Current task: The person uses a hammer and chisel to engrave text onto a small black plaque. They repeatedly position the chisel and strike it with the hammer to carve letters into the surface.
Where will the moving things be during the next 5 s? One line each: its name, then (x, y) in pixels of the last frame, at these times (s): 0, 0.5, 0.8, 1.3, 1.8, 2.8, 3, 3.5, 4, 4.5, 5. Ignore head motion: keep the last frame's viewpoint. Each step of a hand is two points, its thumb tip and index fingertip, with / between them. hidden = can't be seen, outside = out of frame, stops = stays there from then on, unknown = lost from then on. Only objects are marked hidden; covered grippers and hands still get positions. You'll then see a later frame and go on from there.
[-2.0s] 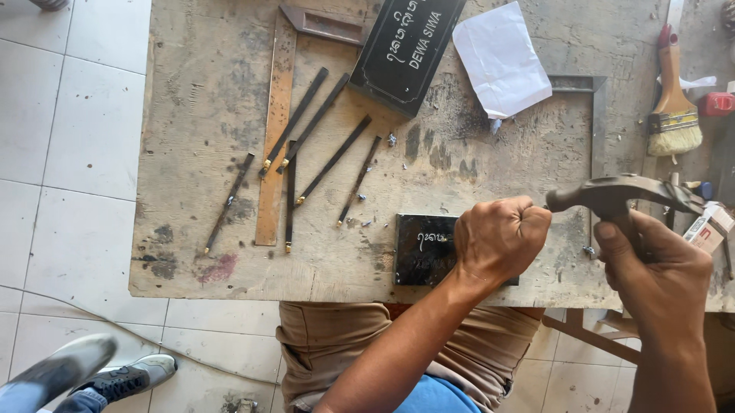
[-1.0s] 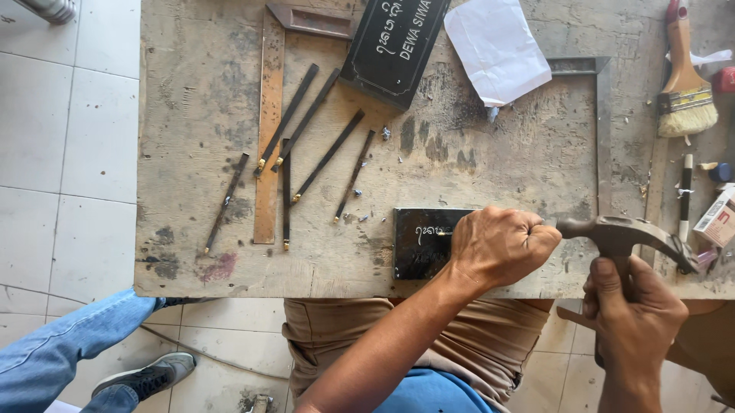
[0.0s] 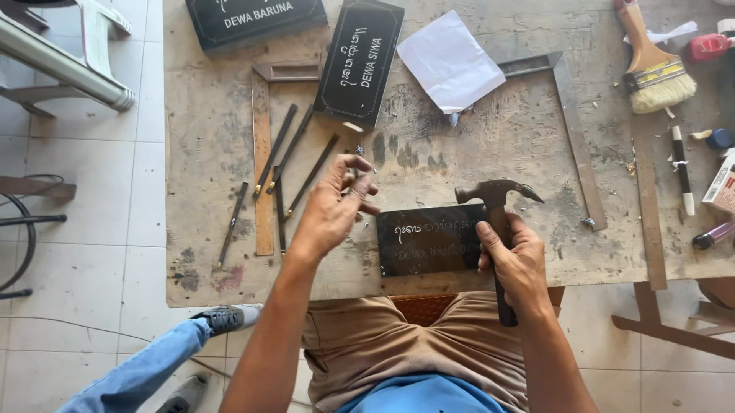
claw hammer: (497, 224) (517, 221) (508, 205) (492, 158) (460, 151) (391, 224) (384, 244) (390, 257) (371, 277) (365, 288) (421, 270)
thin metal chisel: (350, 184) (392, 190) (419, 187) (428, 189) (413, 192) hidden hidden hidden hidden hidden hidden
left hand: (367, 176)/(366, 171) (412, 183)/(406, 184) (431, 214)/(419, 196) (432, 215)/(422, 210) (424, 218)/(421, 202) (398, 234)/(398, 237) (400, 244)/(402, 246) (397, 247)/(400, 257) (401, 252)/(402, 252) (396, 259)/(393, 248) (387, 255)/(381, 233)
right hand: (481, 223)/(483, 222) (502, 239)/(506, 216) (501, 232)/(501, 216) (483, 182)/(483, 149) (448, 169)/(445, 144) (397, 227)/(415, 219) (404, 247)/(389, 214) (411, 253)/(395, 230) (393, 265)/(378, 248) (394, 282)/(364, 255) (426, 290)/(419, 246)

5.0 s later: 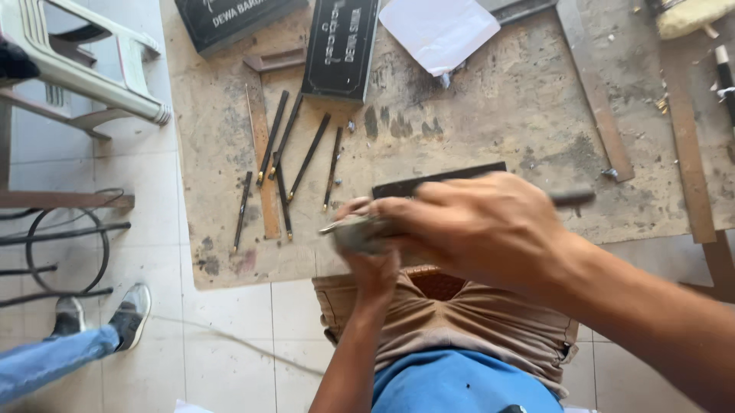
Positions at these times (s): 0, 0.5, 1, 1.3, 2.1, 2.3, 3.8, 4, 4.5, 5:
claw hammer: (390, 227) (519, 181) (506, 182) (494, 163) (406, 100) (421, 93) (480, 79) (485, 89) (407, 121) (401, 119)
thin metal chisel: hidden hidden (361, 183) (386, 178) (392, 163) (399, 158) (416, 148) (391, 155) (389, 170) (398, 167)
left hand: (376, 222)/(368, 201) (390, 213)/(393, 187) (401, 191)/(384, 184) (411, 178)/(402, 186) (420, 168)/(409, 176) (425, 172)/(414, 172) (428, 172)/(423, 167) (417, 173)/(408, 163) (414, 184)/(403, 178) (419, 186)/(410, 179)
right hand: (396, 246)/(387, 204) (497, 191)/(499, 179) (483, 188)/(485, 181) (487, 179)/(484, 163) (412, 110)/(423, 115) (413, 103)/(429, 104) (465, 99)/(468, 83) (473, 110)/(482, 97) (385, 139)/(402, 114) (382, 136)/(405, 107)

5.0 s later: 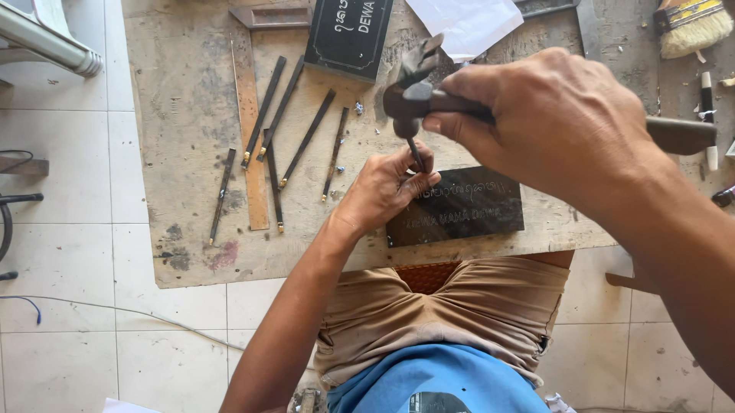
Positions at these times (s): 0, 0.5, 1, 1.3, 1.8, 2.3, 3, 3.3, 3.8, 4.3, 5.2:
claw hammer: (448, 103) (484, 77) (516, 67) (528, 62) (530, 81) (549, 203) (546, 195) (547, 193) (492, 197) (401, 221) (393, 145)
thin metal chisel: (416, 156) (428, 146) (438, 144) (448, 141) (453, 144) (331, 118) (364, 190) (395, 202) (367, 218) hidden hidden
left hand: (437, 178)/(428, 170) (442, 179)/(430, 174) (445, 181)/(438, 171) (448, 179)/(444, 169) (448, 181)/(446, 171) (338, 120)/(334, 108) (391, 186)/(383, 181) (422, 194)/(413, 195) (393, 202)/(398, 199) (411, 218)/(406, 225) (403, 191)/(400, 195)
right hand: (428, 120)/(448, 90) (461, 95)/(470, 67) (487, 88)/(498, 77) (498, 79)/(509, 73) (504, 99)/(516, 90) (532, 193)/(529, 192) (527, 194)/(524, 196) (531, 192)/(527, 196) (485, 224)/(490, 201) (427, 220)/(442, 224) (414, 134)/(431, 150)

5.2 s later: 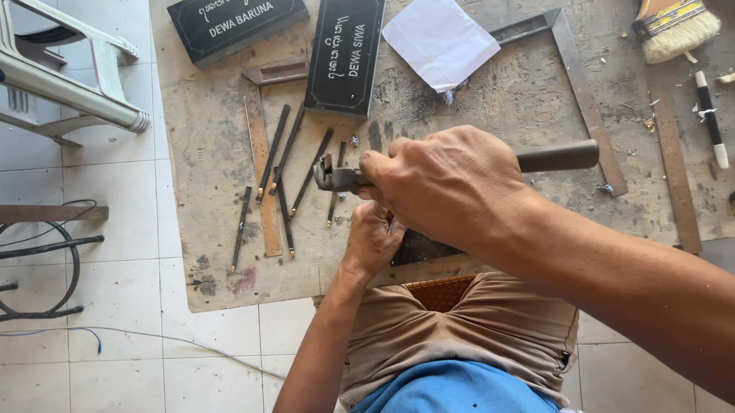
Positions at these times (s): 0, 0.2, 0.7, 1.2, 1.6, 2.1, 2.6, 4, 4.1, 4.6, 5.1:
claw hammer: (373, 176) (369, 159) (389, 129) (409, 154) (406, 123) (432, 106) (467, 108) (424, 134) (424, 139) (463, 111) (482, 104)
thin metal chisel: hidden (391, 211) (393, 177) (390, 194) (391, 183) (404, 171) (420, 167) (405, 186) (405, 186) (414, 168) (434, 166)
left hand: (402, 213)/(399, 217) (408, 208)/(398, 211) (422, 199)/(411, 195) (409, 197)/(391, 172) (416, 192)/(408, 188) (428, 184)/(418, 185) (437, 188)/(426, 178) (428, 195)/(418, 195) (429, 194)/(418, 193) (432, 195)/(425, 185) (440, 198)/(434, 190)
right hand: (391, 165)/(407, 177) (359, 171)/(396, 159) (378, 139)/(413, 134) (392, 167)/(412, 151) (387, 134)/(423, 128) (420, 111)/(436, 112) (444, 120)/(454, 100) (406, 145)/(434, 134) (411, 148)/(437, 139) (441, 127)/(446, 102) (463, 123)/(474, 97)

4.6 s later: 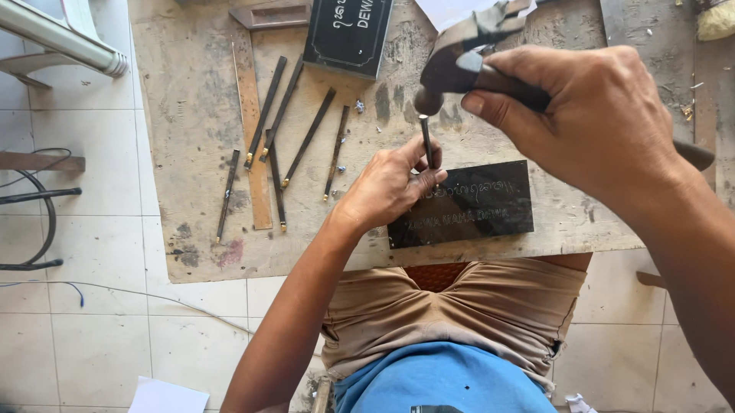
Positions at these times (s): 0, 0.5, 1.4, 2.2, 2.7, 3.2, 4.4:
claw hammer: (500, 80) (520, 74) (583, 196) (664, 285) (651, 280) (636, 274) (647, 169)
thin metal chisel: (427, 143) (449, 143) (405, 179) (451, 197) (447, 195) (444, 192) (523, 158)
left hand: (444, 176)/(437, 164) (452, 180)/(447, 169) (390, 191)/(383, 191) (526, 241)/(512, 240) (519, 241)/(508, 241) (527, 221)/(504, 226) (514, 167)/(497, 185)
right hand: (471, 98)/(478, 67) (495, 95)/(509, 64) (561, 191)/(560, 194) (628, 296)/(623, 283) unknown

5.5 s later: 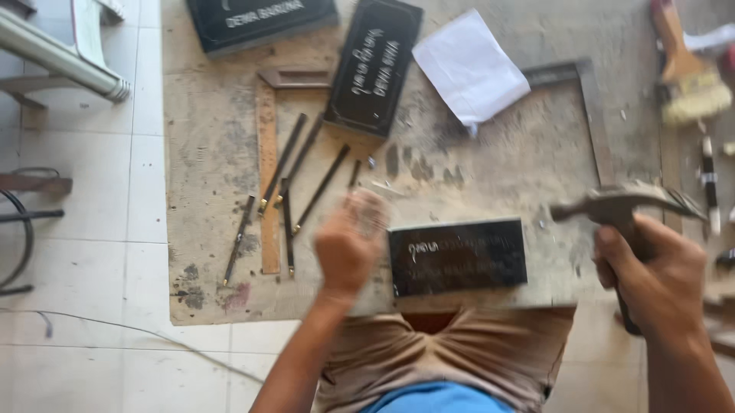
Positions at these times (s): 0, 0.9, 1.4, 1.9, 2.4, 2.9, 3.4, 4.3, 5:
claw hammer: (622, 229) (491, 302) (460, 313) (427, 330) (392, 302) (384, 260) (540, 219) (528, 249) (510, 228)
thin metal chisel: (370, 220) hidden hidden hidden hidden hidden hidden (300, 225) (408, 224)
left hand: (382, 206)/(370, 195) (418, 271)/(416, 262) (432, 272)/(438, 264) (428, 269)/(431, 260) (417, 257)/(418, 247) (400, 246)/(400, 237) (416, 281)/(413, 266) (310, 236)/(296, 216) (435, 231)/(424, 229)
right hand: (598, 226)/(599, 243) (506, 300)/(504, 285) (488, 296)/(482, 286) (443, 301)/(452, 307) (415, 294)/(410, 268) (400, 247)/(429, 256) (522, 233)/(526, 222) (508, 251)/(507, 241) (506, 246)/(506, 222)

